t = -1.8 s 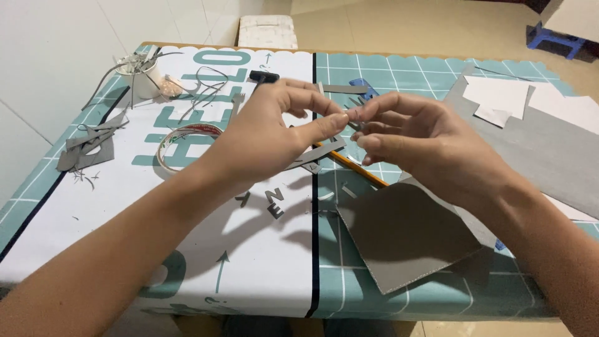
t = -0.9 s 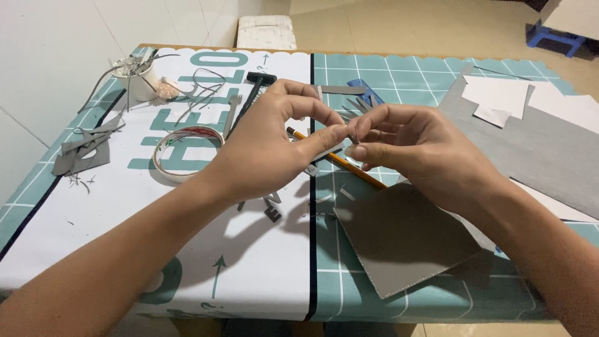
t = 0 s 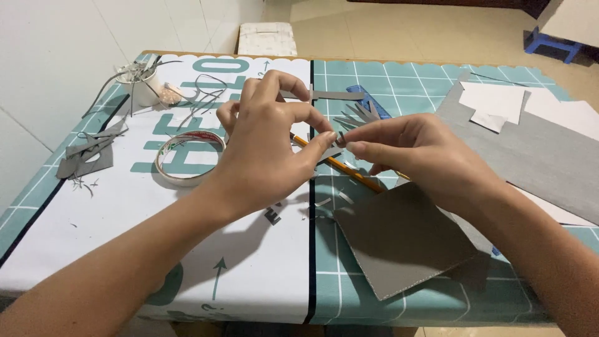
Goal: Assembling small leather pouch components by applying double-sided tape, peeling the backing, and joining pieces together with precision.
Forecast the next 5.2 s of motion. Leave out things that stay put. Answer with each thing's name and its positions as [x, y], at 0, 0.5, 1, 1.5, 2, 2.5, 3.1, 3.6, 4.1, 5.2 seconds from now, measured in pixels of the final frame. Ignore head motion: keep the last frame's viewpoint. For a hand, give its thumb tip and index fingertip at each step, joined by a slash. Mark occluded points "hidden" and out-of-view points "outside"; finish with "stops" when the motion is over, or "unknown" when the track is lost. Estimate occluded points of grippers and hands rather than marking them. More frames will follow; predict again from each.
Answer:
grey leather pouch panel: [404, 239] [404, 239] [399, 238] [403, 243] [404, 245] [402, 245] [401, 246] [402, 247] [403, 247] [396, 219]
grey leather letter U: [340, 139] [341, 134] [370, 213] [372, 238] [374, 245] [375, 243] [372, 241] hidden hidden [376, 224]
left hand: [334, 135]/[332, 139] [343, 131]/[330, 145] [367, 210]/[363, 209] [372, 227]/[366, 236] [372, 236]/[370, 244] [366, 236]/[361, 245] [366, 237]/[364, 245] [361, 225]/[361, 246] [363, 227]/[365, 246] [373, 222]/[369, 230]
right hand: [350, 149]/[337, 145] [366, 148]/[345, 112] [373, 207]/[358, 179] [373, 208]/[365, 182] [373, 206]/[366, 178] [387, 229]/[386, 212] [378, 237]/[393, 218] [381, 240]/[391, 215] [384, 243]/[379, 212] [373, 193]/[374, 196]

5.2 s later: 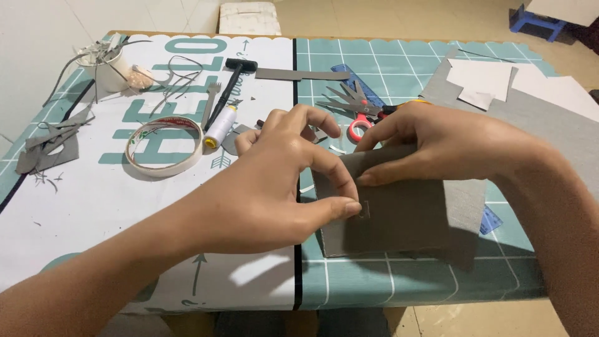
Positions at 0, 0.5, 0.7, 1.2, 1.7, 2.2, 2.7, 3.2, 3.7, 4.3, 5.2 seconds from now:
grey leather pouch panel: [384, 204] [348, 225] [354, 231] [354, 231] [355, 233] [359, 235] [360, 234] [359, 239] [354, 212] [352, 196] [351, 178]
grey leather letter U: [363, 210] [330, 213] [333, 228] [333, 229] [332, 234] [334, 238] [336, 239] [338, 240] hidden hidden [335, 177]
left hand: [359, 208]/[356, 216] [334, 207]/[321, 210] [336, 218]/[326, 225] [342, 211]/[326, 231] [342, 216]/[322, 235] [341, 226]/[321, 238] [340, 237]/[323, 242] [350, 176]/[317, 181] [346, 216]/[289, 199] [344, 201]/[309, 199] [342, 145]/[302, 170]
right hand: [360, 178]/[361, 181] [334, 180]/[326, 208] [335, 184]/[323, 204] [336, 188]/[317, 201] [335, 190]/[318, 205] [338, 192]/[318, 199] [338, 192]/[316, 200] [338, 196]/[363, 210] [344, 166]/[353, 161] [342, 146]/[357, 144] [349, 122]/[358, 128]

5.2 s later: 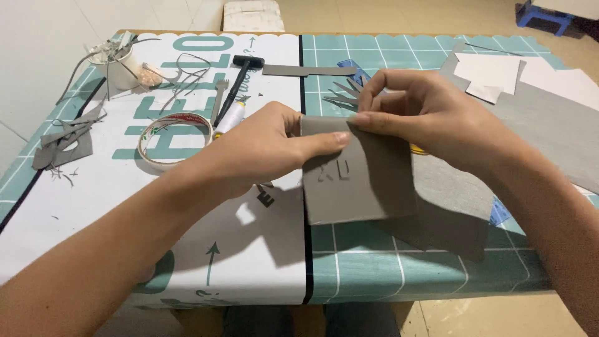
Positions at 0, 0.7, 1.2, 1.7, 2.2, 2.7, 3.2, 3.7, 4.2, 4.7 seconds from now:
grey leather pouch panel: [358, 170] [338, 158] [340, 159] [340, 157] [338, 157] [338, 156] [338, 149] [375, 144] [362, 151] [347, 154]
grey leather letter U: [343, 169] [333, 154] [333, 153] [333, 151] [332, 151] [331, 151] [332, 147] [349, 156] [339, 156] [337, 151]
left hand: [349, 137]/[311, 163] [333, 123]/[317, 138] [331, 124]/[314, 150] [331, 121]/[308, 150] [330, 121]/[311, 141] [328, 120]/[300, 146] [333, 117]/[320, 135] [336, 110]/[330, 67] [328, 76]/[325, 69] [233, 166]/[232, 170]
right hand: [356, 115]/[365, 122] [340, 142]/[340, 155] [337, 146]/[341, 156] [339, 138]/[342, 156] [338, 141]/[343, 156] [335, 148]/[342, 155] [347, 142]/[344, 132] [365, 85]/[365, 99] [362, 92]/[362, 97] [367, 88]/[367, 82]

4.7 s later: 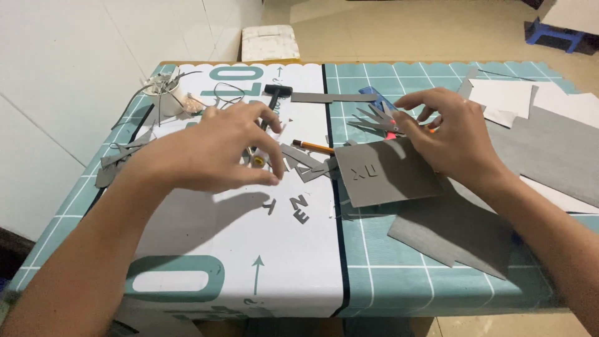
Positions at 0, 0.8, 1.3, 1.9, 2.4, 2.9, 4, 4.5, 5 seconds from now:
grey leather letter Y: [270, 206] [273, 212] [277, 214] [305, 175] [340, 173] [351, 151] [345, 180] [349, 179] [341, 186]
left hand: [279, 183]/[275, 186] [271, 206]/[270, 208] [274, 218]/[272, 217] [301, 182]/[295, 184] [335, 177]/[335, 174] [335, 156]/[318, 108] [342, 189]/[337, 144] [345, 180]/[337, 142] [340, 182]/[335, 191]
right hand: [396, 115]/[396, 108] [380, 135]/[375, 130] [373, 145]/[370, 136] [369, 152]/[364, 152] [347, 172]/[340, 173] [359, 153]/[349, 161] [355, 181]/[344, 195] [357, 180]/[349, 193] [350, 189]/[342, 203]

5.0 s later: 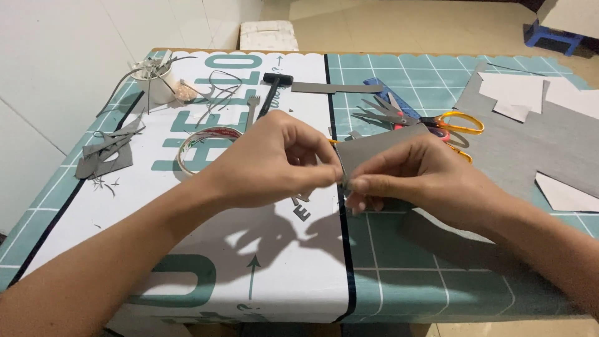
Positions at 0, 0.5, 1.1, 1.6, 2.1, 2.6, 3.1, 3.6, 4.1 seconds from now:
grey leather letter Y: [344, 182] [347, 158] [346, 165] [346, 169] [344, 170] [350, 159] [356, 138] [353, 150] [353, 146]
left hand: [343, 177]/[338, 188] [347, 151]/[340, 163] [345, 168]/[331, 129] [346, 174]/[329, 132] [337, 173]/[324, 133] [347, 156]/[337, 134] [359, 148]/[367, 157] [353, 154]/[353, 166] [349, 151]/[351, 155]
right hand: [353, 186]/[344, 201] [358, 168]/[348, 181] [355, 172]/[343, 178] [355, 175]/[341, 179] [354, 177]/[335, 179] [358, 156]/[353, 175] [367, 143]/[356, 156] [369, 143]/[351, 162] [364, 157]/[352, 155]

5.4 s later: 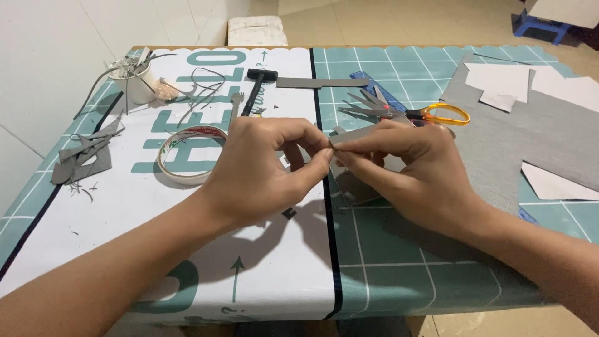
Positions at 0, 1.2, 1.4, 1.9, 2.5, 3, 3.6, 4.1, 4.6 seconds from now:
grey leather letter Y: [331, 146] [330, 149] [330, 149] [329, 147] [341, 135] stops
left hand: [331, 155]/[330, 160] [329, 157]/[324, 164] [330, 155]/[325, 164] [328, 152]/[321, 160] [326, 147]/[317, 157] [267, 165]/[276, 169] [306, 151]/[334, 141] [314, 153]/[338, 139] [313, 157]/[331, 133]
right hand: [344, 157]/[332, 148] [340, 157]/[327, 155] [340, 156]/[325, 158] [336, 158]/[320, 154] [351, 136]/[337, 147] [356, 132]/[344, 143] [354, 135]/[342, 152] [357, 135]/[343, 149] [357, 139]/[344, 152]

